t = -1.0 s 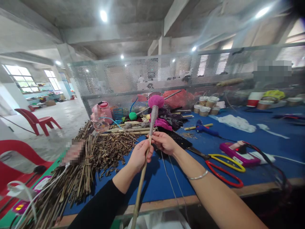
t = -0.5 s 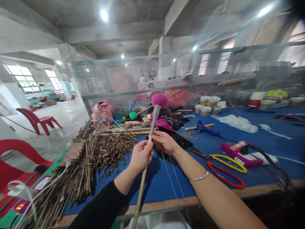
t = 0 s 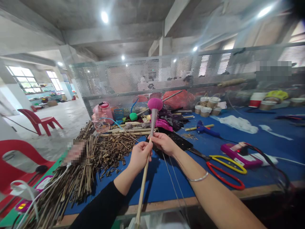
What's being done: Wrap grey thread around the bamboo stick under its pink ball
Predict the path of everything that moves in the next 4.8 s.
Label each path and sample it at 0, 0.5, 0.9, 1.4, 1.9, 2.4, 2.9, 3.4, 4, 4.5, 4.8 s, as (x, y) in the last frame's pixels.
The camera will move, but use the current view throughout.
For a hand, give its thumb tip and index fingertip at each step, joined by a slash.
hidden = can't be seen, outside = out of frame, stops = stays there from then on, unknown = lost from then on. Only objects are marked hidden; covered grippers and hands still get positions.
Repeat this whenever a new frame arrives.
left hand: (153, 143)/(152, 148) (152, 142)/(152, 147) (152, 144)/(150, 149) (155, 146)/(151, 148) (156, 149)/(152, 149) (155, 149)/(152, 150) (156, 150)/(152, 149) (155, 150)/(151, 150) (155, 151)/(150, 149) (155, 149)/(151, 149) (153, 147)/(154, 148)

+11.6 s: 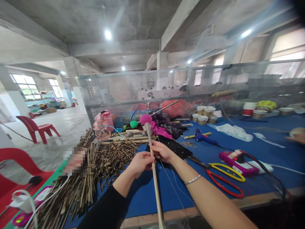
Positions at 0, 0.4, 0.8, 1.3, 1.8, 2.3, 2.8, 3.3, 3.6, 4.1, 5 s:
left hand: (157, 158)/(154, 159) (159, 161)/(152, 163) (159, 161)/(154, 161) (158, 160)/(155, 161) (157, 158)/(157, 159) (158, 159)/(158, 159) (159, 160)/(157, 160) (158, 160)/(157, 160) (158, 159)/(154, 160) (156, 155)/(158, 156) (155, 151)/(155, 157)

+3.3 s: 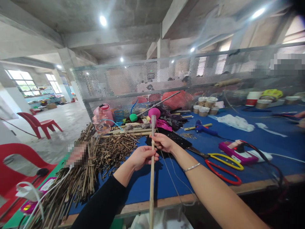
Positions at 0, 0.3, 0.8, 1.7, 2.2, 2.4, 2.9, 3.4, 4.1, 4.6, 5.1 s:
bamboo stick with pink ball: (153, 158) (151, 158) (151, 156) (148, 157) (148, 158) (146, 159) (146, 159) (146, 159) (146, 160) stops
left hand: (157, 152)/(156, 151) (157, 151)/(153, 152) (155, 147)/(157, 148) (154, 143)/(154, 149) (153, 144)/(153, 150) (154, 147)/(150, 149) (153, 144)/(150, 149) (152, 143)/(149, 150) (153, 145)/(150, 150) (154, 147)/(150, 152) (155, 147)/(149, 153)

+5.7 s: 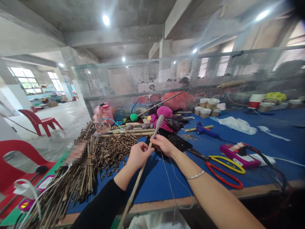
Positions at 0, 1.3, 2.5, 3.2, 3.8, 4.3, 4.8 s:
left hand: (153, 148)/(149, 150) (156, 144)/(150, 149) (154, 141)/(153, 145) (156, 144)/(153, 147) (155, 143)/(152, 148) (155, 143)/(153, 148) (154, 142)/(154, 146)

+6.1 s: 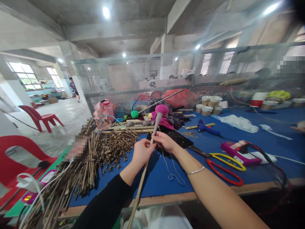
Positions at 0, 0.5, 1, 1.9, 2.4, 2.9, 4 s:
grey thread: (170, 170) (169, 171) (166, 168) (164, 163) (163, 162) (162, 163) (167, 162)
left hand: (157, 144)/(152, 146) (157, 143)/(152, 146) (156, 143)/(152, 147) (154, 139)/(156, 144) (156, 139)/(158, 148) (155, 138)/(155, 143) (154, 138)/(155, 143)

